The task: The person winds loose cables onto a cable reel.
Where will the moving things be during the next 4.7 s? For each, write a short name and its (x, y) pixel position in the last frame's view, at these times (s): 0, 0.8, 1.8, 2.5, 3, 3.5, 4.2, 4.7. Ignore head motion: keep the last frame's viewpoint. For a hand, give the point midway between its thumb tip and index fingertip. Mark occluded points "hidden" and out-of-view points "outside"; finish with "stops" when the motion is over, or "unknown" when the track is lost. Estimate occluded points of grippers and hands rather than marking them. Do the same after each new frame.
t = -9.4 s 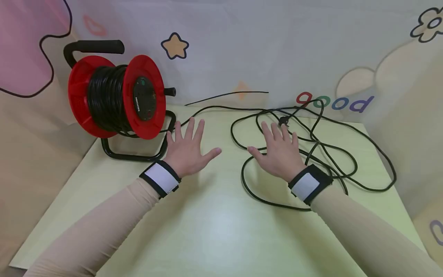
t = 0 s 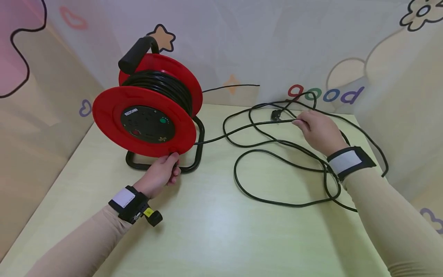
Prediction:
left hand: (185, 159) (171, 157) (113, 129) (124, 102) (146, 104) unknown
right hand: (294, 125) (293, 132) (253, 145) (223, 149) (213, 149) (211, 150) (206, 150) (234, 152)

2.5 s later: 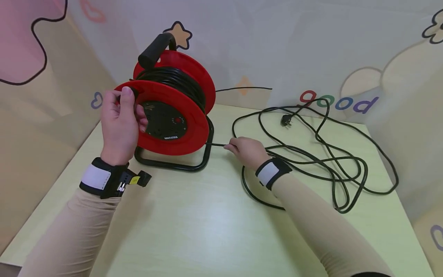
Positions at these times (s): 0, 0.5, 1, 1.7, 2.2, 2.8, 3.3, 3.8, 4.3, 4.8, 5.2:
black power cable with plug: (315, 154) (315, 155) (314, 154) (313, 154) (314, 153) (314, 148) stops
left hand: (141, 98) (162, 101) unknown
right hand: (232, 150) (222, 149) (220, 149) (214, 150) (243, 154) (293, 161) (291, 158) (287, 155) (293, 152) (286, 153) (266, 153)

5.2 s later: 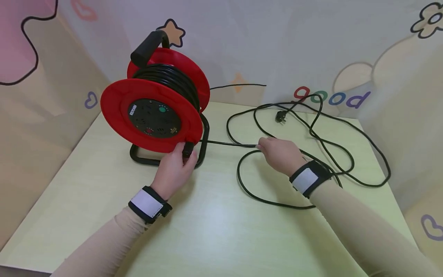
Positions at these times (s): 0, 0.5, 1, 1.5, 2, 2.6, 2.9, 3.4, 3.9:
black power cable with plug: (309, 142) (309, 149) (306, 150) stops
left hand: (198, 152) (188, 157) (172, 157) (175, 162) (157, 156) (134, 143) (128, 139) (128, 139) (126, 133)
right hand: (261, 150) (250, 150) (234, 147) (236, 146) (223, 146) (208, 146) (207, 147) (208, 147) (245, 158)

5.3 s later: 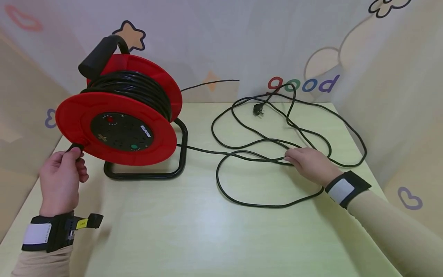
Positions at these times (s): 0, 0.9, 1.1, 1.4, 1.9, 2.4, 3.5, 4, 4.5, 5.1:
left hand: (92, 149) (76, 127) (78, 124) (82, 119) (102, 114) (121, 115) (181, 141) (181, 157) stops

